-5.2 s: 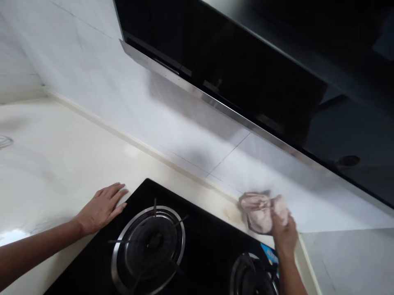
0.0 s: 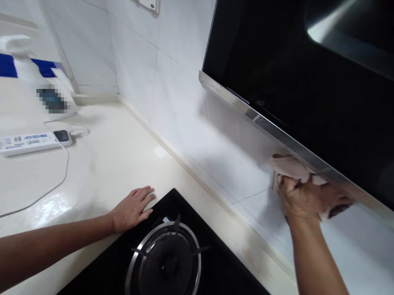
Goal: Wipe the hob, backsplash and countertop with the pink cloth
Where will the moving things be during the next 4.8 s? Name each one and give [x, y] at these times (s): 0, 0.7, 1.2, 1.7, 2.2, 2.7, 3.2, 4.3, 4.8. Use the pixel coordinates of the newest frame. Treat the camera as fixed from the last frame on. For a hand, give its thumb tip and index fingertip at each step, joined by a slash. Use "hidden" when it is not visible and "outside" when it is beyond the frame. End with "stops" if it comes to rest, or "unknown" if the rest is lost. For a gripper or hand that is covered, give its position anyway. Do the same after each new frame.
pink cloth: [205, 181] [229, 212] [301, 288] outside [242, 249] [187, 188] [243, 249] [282, 277] [248, 238]

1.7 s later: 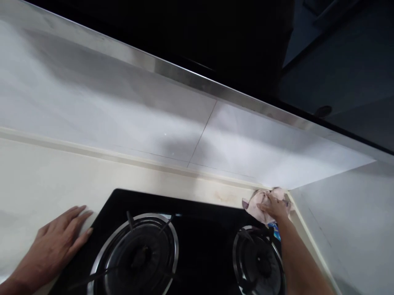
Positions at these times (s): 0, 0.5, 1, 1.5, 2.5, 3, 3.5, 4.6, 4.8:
pink cloth: [265, 204] [213, 197] [139, 182] [211, 198] [243, 195] [213, 187] [181, 179] [170, 199] [177, 205]
left hand: [83, 233]/[95, 210] [91, 230]/[95, 213] [94, 229]/[97, 215] [92, 229]/[96, 215] [91, 230]/[94, 215] [92, 232]/[96, 215] [96, 232]/[98, 217] stops
right hand: [259, 202]/[267, 195] [209, 198]/[213, 185] [137, 178]/[138, 169] [240, 192]/[240, 187] [242, 199]/[240, 195] unknown

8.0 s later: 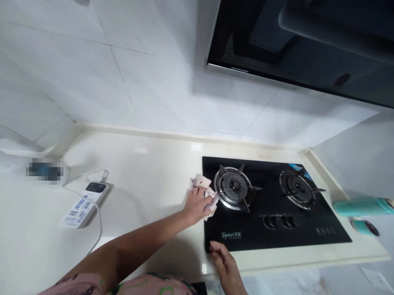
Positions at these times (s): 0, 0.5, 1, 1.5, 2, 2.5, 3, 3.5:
pink cloth: [203, 195] [209, 228] [251, 234] [245, 222] [275, 241] [270, 189] [244, 170] [213, 157]
left hand: [209, 212]/[212, 202] [205, 242]/[212, 233] [234, 234]/[234, 218] [181, 213]/[181, 213] [171, 202]/[174, 200] stops
right hand: [214, 252]/[209, 246] [203, 249]/[216, 226] [252, 244]/[258, 231] [231, 228]/[240, 219] [278, 231]/[277, 235] [264, 187]/[270, 188] [243, 170]/[241, 161] [213, 158]/[212, 150]

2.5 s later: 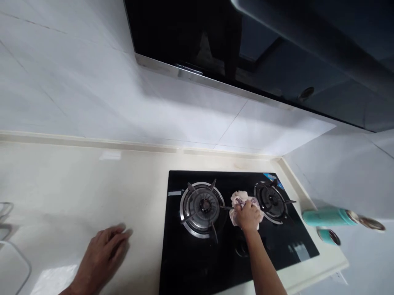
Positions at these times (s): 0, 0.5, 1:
pink cloth: [245, 206] [219, 184] [185, 171]
right hand: [238, 204]/[245, 204] [218, 185]/[217, 173] [184, 173]/[184, 163]

